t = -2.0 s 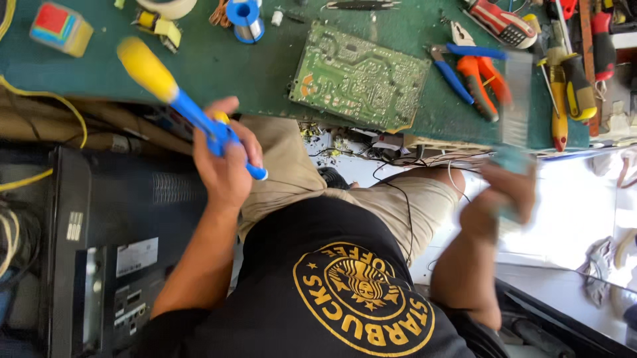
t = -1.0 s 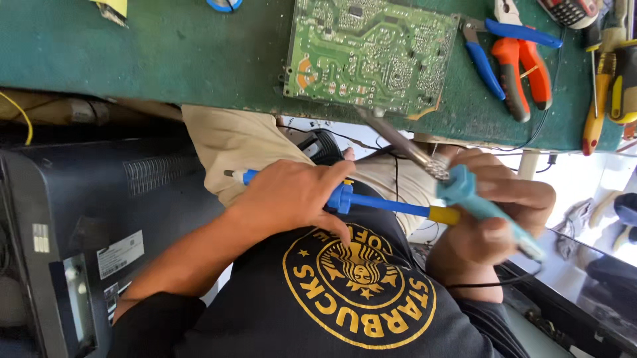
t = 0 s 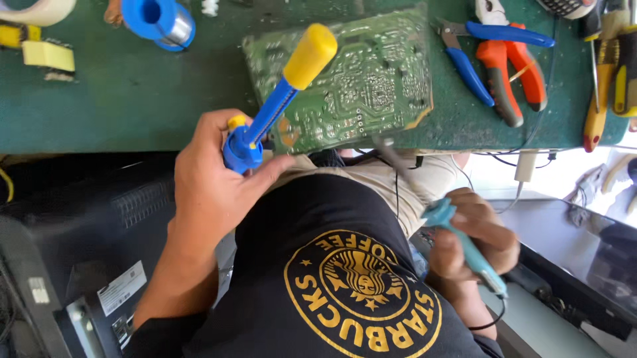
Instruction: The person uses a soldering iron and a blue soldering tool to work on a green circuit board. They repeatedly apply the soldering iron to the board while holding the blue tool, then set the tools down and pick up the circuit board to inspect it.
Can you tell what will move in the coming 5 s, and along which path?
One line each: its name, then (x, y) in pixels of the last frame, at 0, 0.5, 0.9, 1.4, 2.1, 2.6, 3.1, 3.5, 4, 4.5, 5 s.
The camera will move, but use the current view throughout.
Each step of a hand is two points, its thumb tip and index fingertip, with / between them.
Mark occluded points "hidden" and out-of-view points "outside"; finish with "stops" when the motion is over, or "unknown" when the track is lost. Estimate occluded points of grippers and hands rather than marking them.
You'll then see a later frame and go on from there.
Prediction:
blue and yellow desoldering pump: (261, 124) (260, 127) (259, 125) (207, 101) (90, 90) (295, 122) (307, 123) (312, 120) (317, 114) (320, 112) (274, 90)
light blue soldering iron: (439, 213) (424, 204) (418, 203) (420, 207) (439, 209) (421, 203) (416, 199) (415, 202) stops
blue spool of solder wire: (159, 20) (159, 20) (159, 20) (159, 20) (190, 92) (311, 152) (320, 152) (324, 151) (328, 147) (329, 147) (286, 129)
left hand: (285, 157)/(242, 127) (292, 163)/(247, 130) (291, 163)/(246, 128) (257, 151)/(212, 121) (194, 103)/(124, 76) (319, 172)/(277, 116) (322, 171)/(290, 114) (327, 166)/(294, 107) (333, 163)/(296, 103) (333, 162)/(300, 103) (299, 152)/(247, 95)
right hand: (450, 231)/(466, 223) (434, 221)/(445, 214) (427, 221)/(435, 212) (430, 225)/(440, 214) (453, 227)/(460, 218) (435, 219)/(441, 210) (428, 215)/(433, 206) (425, 218)/(432, 209) (415, 223)/(425, 213) stops

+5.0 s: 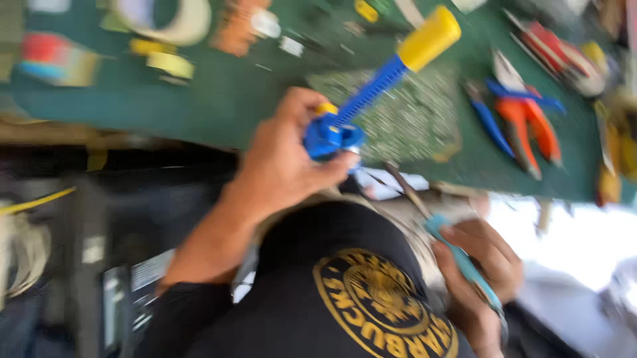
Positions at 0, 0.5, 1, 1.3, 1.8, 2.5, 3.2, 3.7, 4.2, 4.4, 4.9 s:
blue and yellow desoldering pump: (346, 112) (259, 58) (243, 94) (251, 105) (281, 96) (388, 239) (326, 143) (318, 136) (316, 134) (315, 132) (287, 117)
light blue soldering iron: (437, 226) (441, 225) (439, 222) (439, 222) (440, 222) (500, 253) (476, 231) (439, 217) stops
green circuit board: (388, 114) (388, 114) (388, 114) (388, 114) (388, 114) (388, 114) (390, 115) (391, 115) (391, 114) (390, 114) (403, 121)
blue spool of solder wire: (345, 144) (270, 87) (270, 83) (262, 81) stops
left hand: (354, 160)/(325, 113) (279, 102)/(241, 80) (198, 105)/(281, 78) (254, 150)/(269, 98) (249, 122)/(315, 94) (383, 295)/(387, 210) (345, 179)/(315, 140) (337, 164)/(309, 136) (337, 163)/(308, 135) (337, 163)/(307, 135) (319, 163)/(296, 125)
right hand: (437, 242)/(448, 235) (442, 239)/(452, 232) (442, 237)/(454, 232) (444, 237)/(455, 231) (445, 237)/(456, 230) (546, 311)/(535, 273) (491, 248)/(498, 246) (451, 231)/(458, 226) stops

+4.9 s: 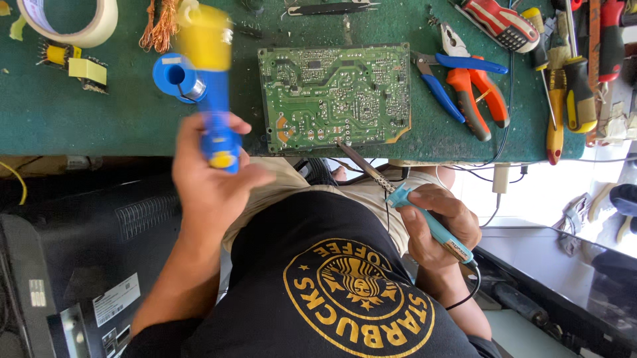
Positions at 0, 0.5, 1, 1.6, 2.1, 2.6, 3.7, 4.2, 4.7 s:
blue and yellow desoldering pump: (217, 119) (186, 69) (237, 67) (264, 79) (281, 85) (298, 136) (239, 123) (209, 135) (286, 165)
light blue soldering iron: (400, 196) (399, 199) (398, 203) (396, 200) (397, 199) (463, 213) (524, 207) (439, 174) (408, 178)
blue spool of solder wire: (179, 78) (179, 78) (179, 78) (179, 78) (179, 78) (179, 78) (179, 78) (275, 176) (321, 210)
left hand: (264, 166)/(231, 126) (179, 141)/(250, 63) (243, 135)/(275, 42) (263, 137)/(294, 48) (293, 151)/(311, 53) (332, 166)/(336, 105) (272, 178)/(237, 137) (271, 191)/(243, 148) (323, 229)/(301, 182)
right hand: (409, 208)/(418, 202) (407, 209)/(416, 202) (404, 214)/(415, 207) (405, 211)/(414, 205) (405, 211)/(414, 205) (472, 230)/(480, 222) (551, 234)/(532, 223) (416, 224)/(436, 203) (366, 233)/(409, 207)

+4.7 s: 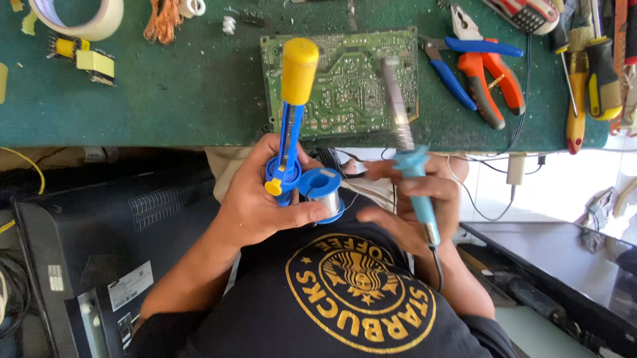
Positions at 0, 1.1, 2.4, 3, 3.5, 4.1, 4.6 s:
blue and yellow desoldering pump: (287, 149) (287, 117) (302, 113) (308, 113) (293, 110) (304, 112) (308, 110)
light blue soldering iron: (411, 161) (415, 187) (407, 187) stops
blue spool of solder wire: (321, 194) (306, 133) (311, 131) (317, 130) (305, 124) (314, 128) (318, 127)
left hand: (324, 213)/(302, 167) (321, 151)/(274, 110) (329, 152)/(287, 105) (331, 153)/(293, 103) (324, 145)/(275, 99) (329, 149)/(287, 101) (330, 148)/(291, 98)
right hand: (368, 219)/(412, 191) (425, 204)/(435, 194) (415, 205)/(426, 195) (408, 208)/(421, 195) (405, 209)/(419, 197) (410, 207)/(423, 196) (410, 206)/(423, 194)

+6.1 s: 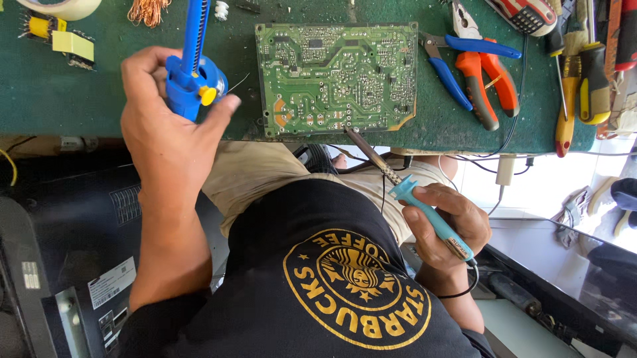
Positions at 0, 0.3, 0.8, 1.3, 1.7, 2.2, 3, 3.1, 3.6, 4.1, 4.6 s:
blue and yellow desoldering pump: (188, 70) (113, 83) (190, 97) (253, 94) (265, 93) (273, 92) (280, 93) (282, 94) (300, 97) (268, 68) (383, 228)
light blue soldering iron: (404, 187) (405, 186) (405, 187) (407, 187) (405, 185) (406, 185) (408, 184) (408, 184) (421, 185) (495, 190) (523, 227)
left hand: (235, 95)/(170, 62) (143, 101)/(146, 70) (162, 172)/(234, 74) (263, 166)/(289, 46) (288, 144)/(299, 47) (303, 142)/(304, 49) (298, 166)/(310, 49) (301, 164)/(312, 48) (324, 162)/(329, 59) (310, 170)/(301, 64) (376, 285)/(367, 208)
right hand: (410, 208)/(420, 196) (412, 205)/(422, 194) (412, 205)/(422, 193) (414, 204)/(423, 194) (413, 202)/(423, 192) (414, 202)/(423, 192) (416, 200)/(425, 190) (416, 200)/(425, 190) (429, 201)/(436, 191) (522, 218)/(514, 201) (565, 294)/(556, 247)

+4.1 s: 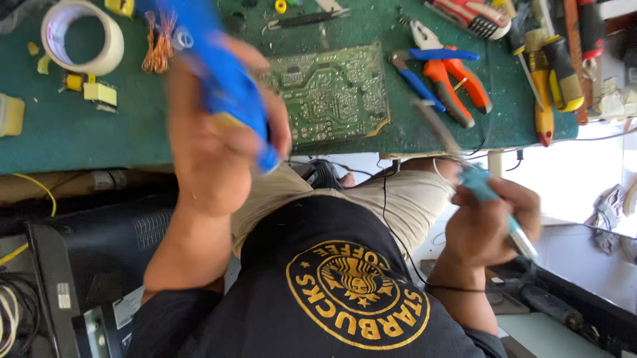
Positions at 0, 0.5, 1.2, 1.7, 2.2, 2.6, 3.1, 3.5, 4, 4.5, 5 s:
blue and yellow desoldering pump: (221, 75) (368, 223) (377, 223) (404, 234) (126, 151) (135, 171) (89, 128) (165, 101) (233, 141) (258, 143) (232, 117)
light blue soldering iron: (475, 179) (496, 206) (525, 191) (476, 202) (403, 193) (371, 185) (402, 175) (425, 160) (346, 140) (375, 139) (417, 166)
blue spool of solder wire: (200, 112) (200, 112) (200, 112) (200, 112) (200, 112) (200, 112) (200, 112) (200, 108) (277, 176) (290, 175) (262, 141)
left hand: (261, 148)/(251, 72) (369, 279)/(354, 207) (383, 254)/(364, 213) (404, 286)/(407, 209) (60, 183)/(148, 128) (81, 202)/(160, 151) (174, 128)/(133, 113) (216, 127)/(171, 91) (290, 203)/(270, 147) (306, 201)/(285, 152) (284, 157)/(245, 117)
right hand: (501, 202)/(496, 188) (539, 264)/(532, 222) (559, 216)/(554, 207) (520, 257)/(520, 216) (373, 240)/(398, 223) (338, 225)/(369, 225) (389, 211)/(402, 202) (430, 198)/(430, 181) (328, 199)/(350, 168) (345, 180)/(377, 165) (429, 197)/(434, 176)

